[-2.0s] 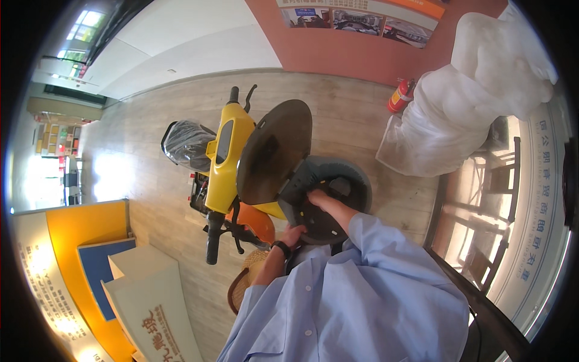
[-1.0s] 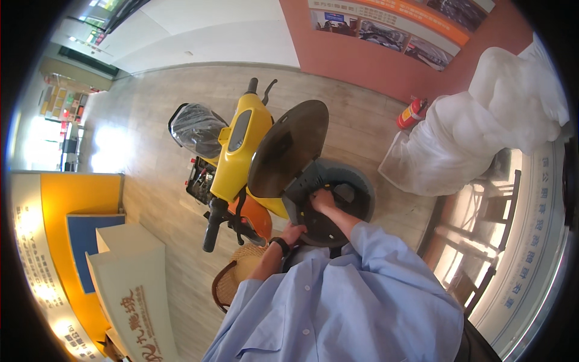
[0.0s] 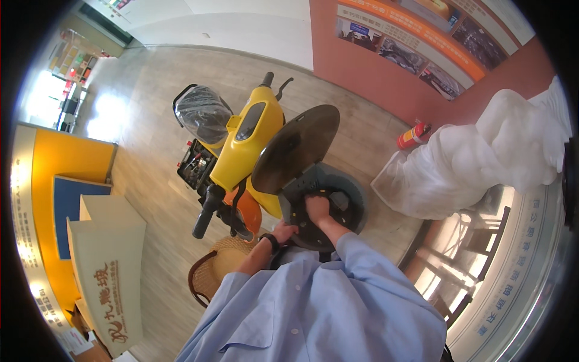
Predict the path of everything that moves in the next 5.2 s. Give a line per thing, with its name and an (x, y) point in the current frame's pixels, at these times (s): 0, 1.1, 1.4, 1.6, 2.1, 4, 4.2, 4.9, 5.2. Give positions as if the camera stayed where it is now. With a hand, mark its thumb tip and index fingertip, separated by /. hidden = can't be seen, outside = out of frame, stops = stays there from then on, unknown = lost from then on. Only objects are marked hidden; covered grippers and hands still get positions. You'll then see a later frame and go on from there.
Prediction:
gray helmet box with tinted hinged lid: (319, 196) (321, 198) (324, 198) (321, 199) (323, 198) (333, 211) (347, 212) (365, 278) (356, 283)
left hand: (297, 231)/(297, 221) (299, 230)/(294, 216) (302, 229)/(295, 212) (300, 229)/(292, 214) (301, 230)/(294, 215) (307, 241)/(309, 228) (319, 235)/(321, 222) (244, 234)/(246, 234) (229, 203)/(224, 194)
right hand: (308, 201)/(309, 201) (309, 202)/(310, 200) (311, 194)/(312, 196) (309, 200)/(310, 200) (311, 196)/(316, 196) (371, 226)/(377, 217) (384, 235)/(389, 223) (361, 323)/(369, 316) (351, 328)/(359, 321)

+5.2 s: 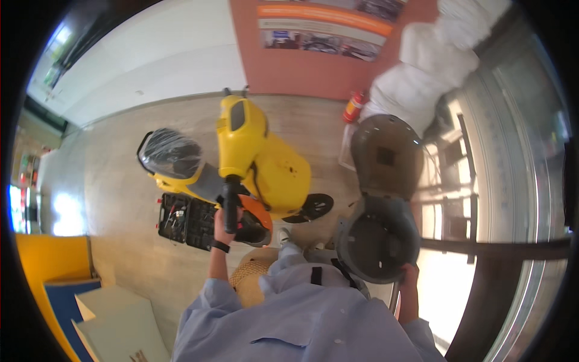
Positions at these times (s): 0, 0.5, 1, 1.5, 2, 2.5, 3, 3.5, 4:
gray helmet box with tinted hinged lid: (381, 228) (380, 252) (394, 261) (393, 260) (400, 265) (416, 268) (415, 249) (377, 225) (363, 207)
orange helmet: (251, 222) (245, 217) (246, 270) (245, 237) (244, 275) (254, 255) (273, 261) (323, 256) (331, 258)
left hand: (235, 211)/(228, 205) (194, 215)/(198, 217) (212, 253)/(211, 257) (186, 238)/(192, 242) (211, 282)/(214, 281) (254, 279)/(255, 276) (282, 262)/(283, 266) (309, 261)/(313, 269) (340, 266)/(339, 268)
right hand: (403, 266)/(405, 257) (397, 284)/(399, 279) (400, 294)/(403, 291) (395, 296)/(398, 293) (397, 301)/(399, 299) (409, 303)/(408, 299) (427, 278)/(428, 276) (403, 234)/(405, 232) (385, 207)/(386, 205)

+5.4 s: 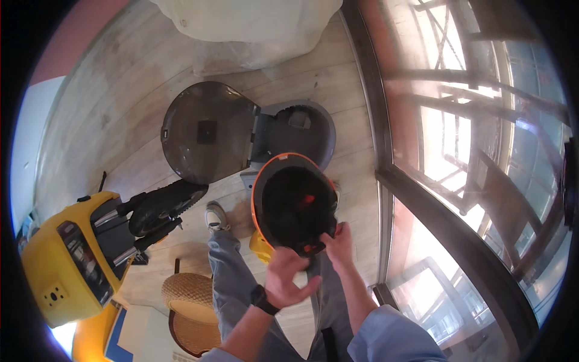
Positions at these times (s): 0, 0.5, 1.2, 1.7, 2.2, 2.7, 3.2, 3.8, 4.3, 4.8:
gray helmet box with tinted hinged lid: (289, 134) (289, 134) (289, 134) (289, 134) (289, 134) (289, 134) (289, 134) (297, 160) (306, 149) (306, 149)
orange helmet: (295, 204) (309, 187) (293, 150) (300, 154) (306, 157) (301, 154) (298, 153) hidden hidden hidden
left hand: (315, 277)/(305, 266) (295, 222)/(293, 196) (261, 147)/(265, 147) (269, 152)/(266, 147) (279, 151)/(271, 143) (278, 154)/(268, 145) (183, 155)/(164, 153) (294, 219)/(290, 209) (266, 300)/(267, 301) (236, 341)/(234, 339)
right hand: (322, 233)/(332, 230) (338, 180)/(354, 183) (294, 153)/(320, 133) (299, 153)/(326, 146) (311, 145)/(335, 150) (316, 137)/(332, 148) (342, 197)/(353, 197) (345, 163)/(325, 167) (350, 220)/(350, 225) (276, 286)/(289, 270)

